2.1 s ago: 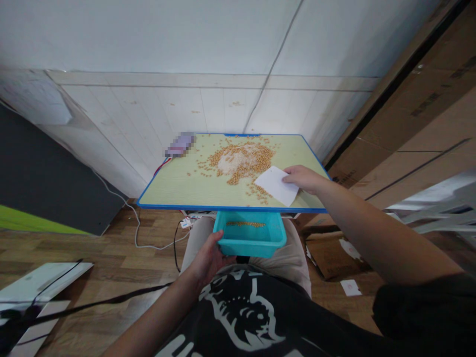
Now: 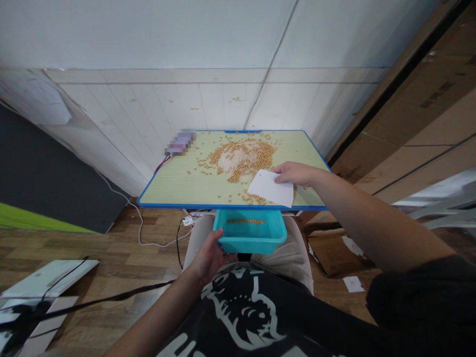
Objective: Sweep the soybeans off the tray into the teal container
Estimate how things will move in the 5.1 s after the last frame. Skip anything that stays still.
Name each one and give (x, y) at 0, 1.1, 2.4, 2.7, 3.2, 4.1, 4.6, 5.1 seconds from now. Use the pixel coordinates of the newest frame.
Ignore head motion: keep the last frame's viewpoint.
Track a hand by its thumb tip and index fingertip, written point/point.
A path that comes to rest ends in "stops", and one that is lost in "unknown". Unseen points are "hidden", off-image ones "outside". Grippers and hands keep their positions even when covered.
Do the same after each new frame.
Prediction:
teal plastic container: (250, 231) (250, 230) (224, 228) (225, 228) (227, 228) stops
white scraper card: (271, 187) (271, 197) (258, 172) (254, 176) (253, 180) (251, 186) stops
left hand: (224, 227)/(231, 223) (226, 227)/(232, 222) (198, 228)/(206, 222) (199, 227)/(207, 221) (201, 226)/(210, 221) stops
right hand: (274, 186)/(267, 184) (276, 194)/(269, 193) (261, 170)/(256, 169) (257, 174)/(254, 174) (257, 177)/(252, 177) (256, 183)/(251, 184) (255, 184)/(250, 185) (254, 186)/(247, 188)

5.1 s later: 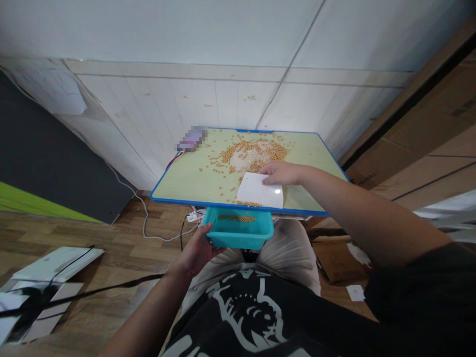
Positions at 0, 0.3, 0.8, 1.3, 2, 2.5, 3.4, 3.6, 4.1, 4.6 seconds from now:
white scraper card: (260, 190) (261, 193) (266, 173) (260, 171) (239, 177) (237, 184) (238, 190) (239, 194) (270, 172) (325, 181)
left hand: (214, 222)/(220, 218) (213, 222)/(220, 219) (213, 222)/(220, 218) (213, 223)/(220, 219) (203, 224)/(212, 220) (205, 222)/(213, 218) (205, 222)/(213, 218) (205, 222)/(213, 217) (208, 231)/(215, 221) (221, 232)/(226, 222)
right hand: (266, 187)/(258, 188) (267, 189)/(259, 191) (271, 174)/(264, 171) (264, 169)/(258, 167) (246, 172)/(239, 173) (243, 180)/(236, 182) (245, 186)/(237, 188) (244, 189)/(238, 191) (277, 172)/(272, 166) (326, 182)/(328, 176)

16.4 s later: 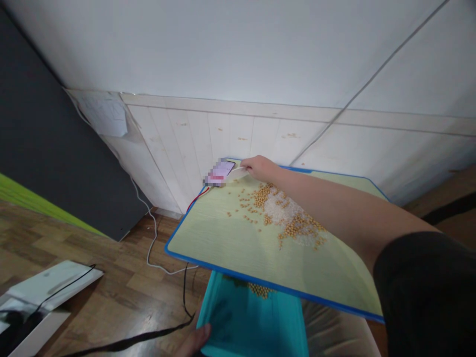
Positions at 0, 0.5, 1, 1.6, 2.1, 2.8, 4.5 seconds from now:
teal plastic container: hidden (238, 313) (239, 306) (239, 295) (232, 289) (246, 283) (241, 287)
white scraper card: (239, 173) (237, 190) (244, 198) (238, 189) (222, 204) (240, 215) hidden
loose yellow soybeans: (284, 211) (285, 215) (287, 217) (281, 214) (291, 201) (300, 203) (292, 207)
right hand: (247, 169)/(240, 171) (248, 181)/(242, 186) (261, 190)/(251, 195) (255, 183)/(247, 187) (237, 196)/(230, 197) (259, 209)/(251, 212) unknown

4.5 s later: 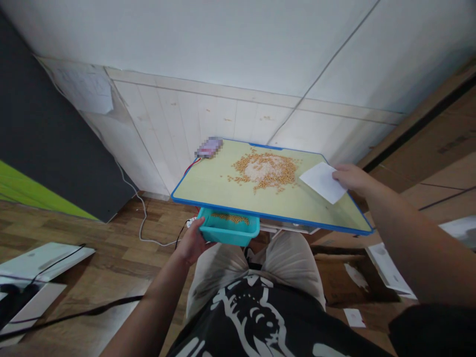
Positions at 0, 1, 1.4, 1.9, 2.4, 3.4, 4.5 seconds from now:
teal plastic container: (228, 226) (228, 226) (237, 228) (243, 229) (244, 229) (242, 230) (236, 229)
white scraper card: hidden (300, 194) (295, 196) (289, 198) (283, 201) (273, 214) (265, 181)
left hand: (206, 217)/(212, 215) (207, 217)/(211, 215) (217, 218)/(221, 216) (220, 219)/(225, 216) (223, 218)/(226, 215) (222, 218)/(227, 215) (214, 219)/(221, 217)

